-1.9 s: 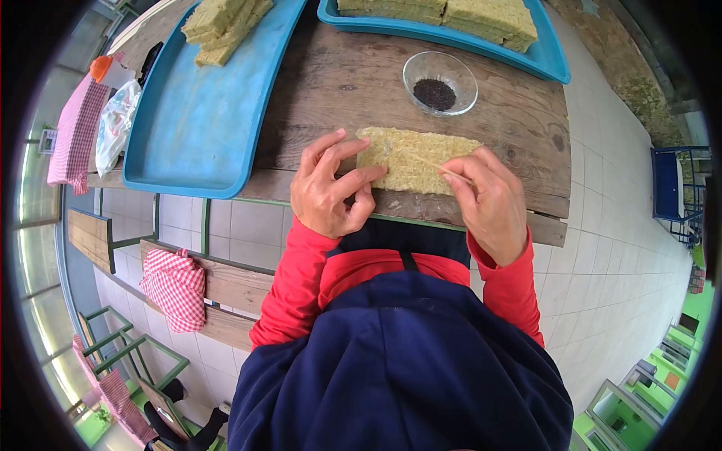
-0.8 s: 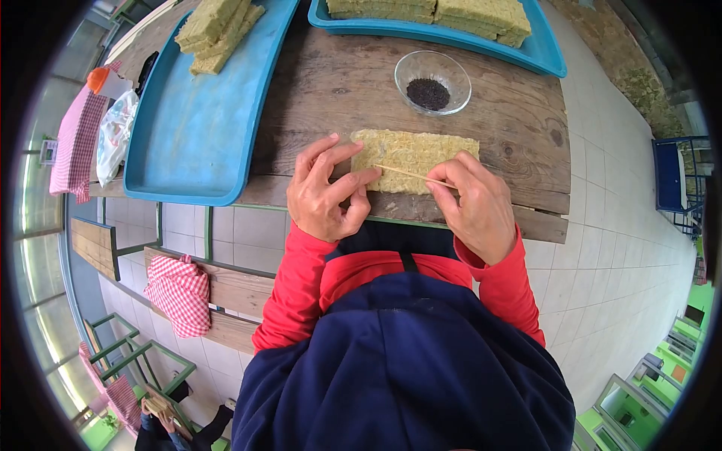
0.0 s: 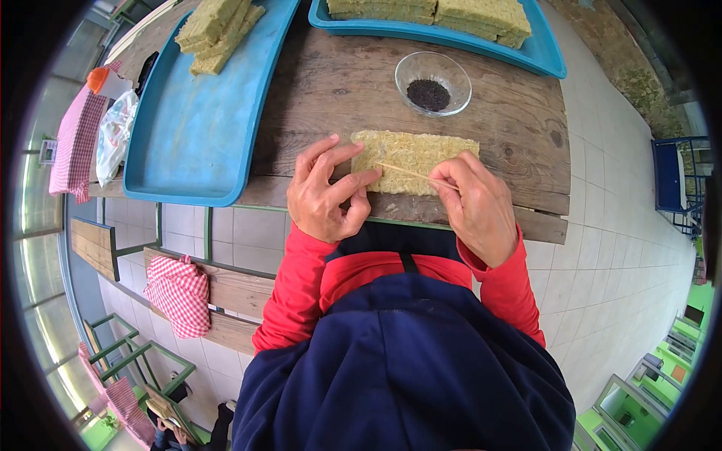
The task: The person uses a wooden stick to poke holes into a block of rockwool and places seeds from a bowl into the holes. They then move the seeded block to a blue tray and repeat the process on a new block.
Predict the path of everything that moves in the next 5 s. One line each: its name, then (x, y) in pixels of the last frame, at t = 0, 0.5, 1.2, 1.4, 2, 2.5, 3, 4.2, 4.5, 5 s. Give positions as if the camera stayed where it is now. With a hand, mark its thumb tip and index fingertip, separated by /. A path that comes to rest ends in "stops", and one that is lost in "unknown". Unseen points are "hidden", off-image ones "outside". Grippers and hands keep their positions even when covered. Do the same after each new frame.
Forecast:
thin wooden stick: (420, 176) (434, 164) (409, 71) (396, 73) (407, 71) (467, 198) (486, 179) (471, 109) (494, 183) (492, 187)
left hand: (355, 188)/(374, 175) (354, 189)/(374, 174) (347, 182)/(362, 161) (340, 183)/(352, 153) (336, 182)/(348, 151) (337, 179)/(352, 151) (338, 179)/(353, 151) (433, 224)/(455, 199) (439, 222)/(464, 191) (438, 220)/(459, 186)
right hand: (437, 183)/(442, 181) (446, 173)/(449, 172) (431, 77)/(436, 77) (427, 82)/(431, 84) (436, 83)/(441, 82) (469, 187)/(472, 187) (487, 177)/(485, 173) (480, 125)/(481, 120) (489, 181)/(483, 172) (487, 184)/(480, 175)

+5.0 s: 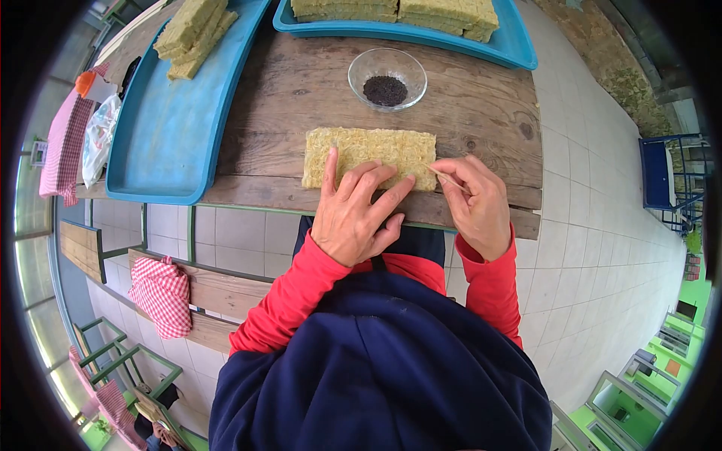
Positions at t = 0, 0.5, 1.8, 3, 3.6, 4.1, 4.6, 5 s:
thin wooden stick: (449, 179) (517, 182) (492, 178) (479, 174) (484, 175) (485, 176) (472, 175) (463, 178)
left hand: (395, 215)/(413, 180) (391, 215)/(409, 188) (392, 204)/(403, 190) stops
right hand: (444, 177)/(436, 168) (505, 164)/(469, 158) (436, 170)/(444, 162) (428, 168)/(432, 160) (432, 169)/(436, 161) (429, 173)/(431, 166) (418, 172)/(420, 165) (413, 173)/(413, 166)

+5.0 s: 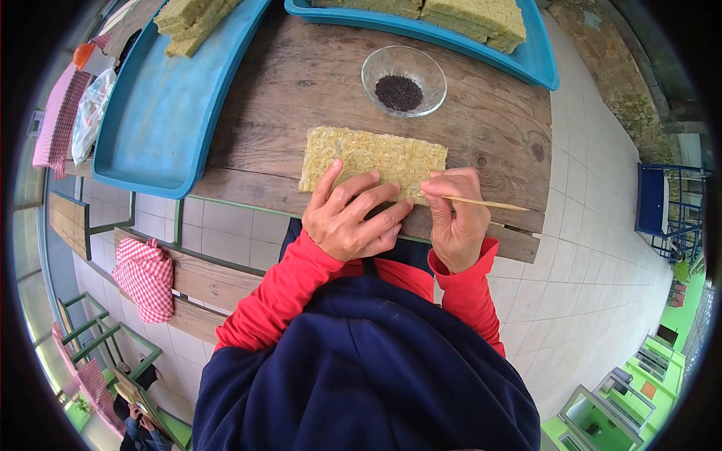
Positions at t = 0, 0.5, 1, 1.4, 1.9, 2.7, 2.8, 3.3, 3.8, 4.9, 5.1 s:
thin wooden stick: (474, 202) (479, 200) (473, 196) (492, 201) (495, 198) (486, 188) (486, 187) (492, 202) (480, 206) (465, 172) (463, 172)
right hand: (421, 189)/(423, 182) (424, 189)/(426, 181) (421, 187)/(422, 181) (435, 186)/(439, 179) (443, 183)/(447, 177) (439, 182)/(440, 176) (439, 181)/(439, 175) (442, 189)/(443, 184) (426, 195)/(427, 191) (410, 170)/(411, 165) (407, 170)/(408, 165)

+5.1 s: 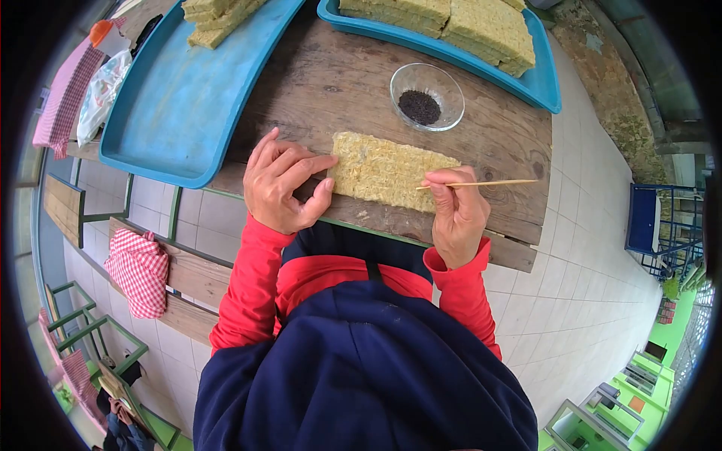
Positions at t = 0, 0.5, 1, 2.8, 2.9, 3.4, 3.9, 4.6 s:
thin wooden stick: (477, 184) (482, 184) (471, 183) (456, 194) (455, 195) (469, 179) (446, 166) (457, 168)
right hand: (427, 179)/(428, 175) (433, 179)/(434, 174) (422, 182)/(425, 175) (405, 190)/(407, 185) (403, 191)/(406, 186) (410, 175)/(411, 170) (392, 170)/(393, 163) (393, 172)/(394, 166)

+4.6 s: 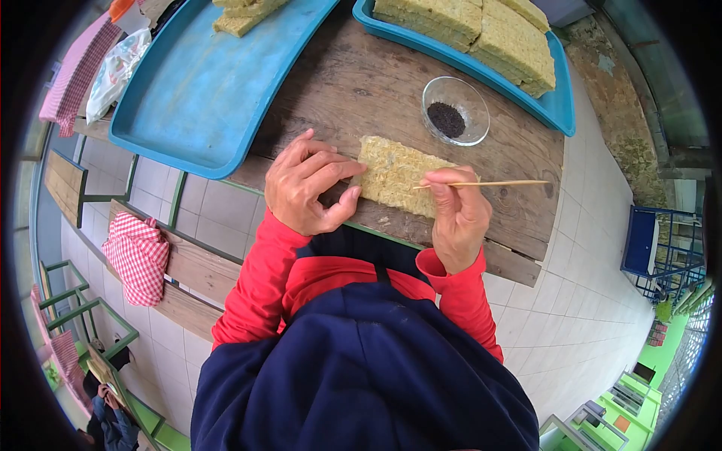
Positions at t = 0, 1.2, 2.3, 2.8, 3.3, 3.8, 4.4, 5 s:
thin wooden stick: (482, 184) (451, 189) (443, 190) (457, 155) (440, 159) (436, 159) (431, 158) (452, 169)
left hand: (351, 187)/(357, 167) (363, 197)/(360, 174) (363, 198)/(359, 174) (353, 197)/(349, 177) (351, 193)/(351, 184) unknown
right hand: (421, 182)/(422, 176) (400, 186)/(399, 181) (395, 187)/(394, 182) (400, 161)/(398, 156) (388, 161)/(386, 154) (385, 162)/(383, 156) (381, 164)/(380, 158) (389, 167)/(387, 165)

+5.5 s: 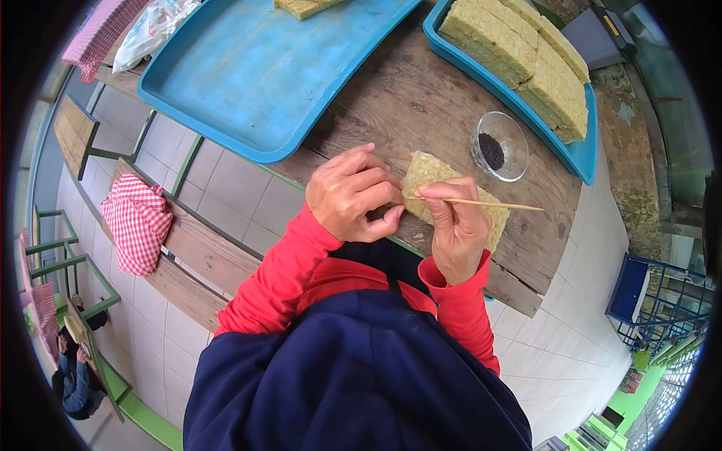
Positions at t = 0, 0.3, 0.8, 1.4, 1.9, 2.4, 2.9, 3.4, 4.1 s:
thin wooden stick: (475, 203) (481, 201) (477, 199) (476, 198) (475, 198) (548, 243) (563, 291) (562, 300) (563, 302)
left hand: (392, 204)/(394, 197) (391, 205)/(395, 197) (391, 205)/(395, 197) (392, 205)/(393, 197) (392, 204)/(394, 198) (391, 200)/(397, 189) (379, 159)/(377, 155) (372, 144)/(380, 138) (381, 152)/(388, 141)

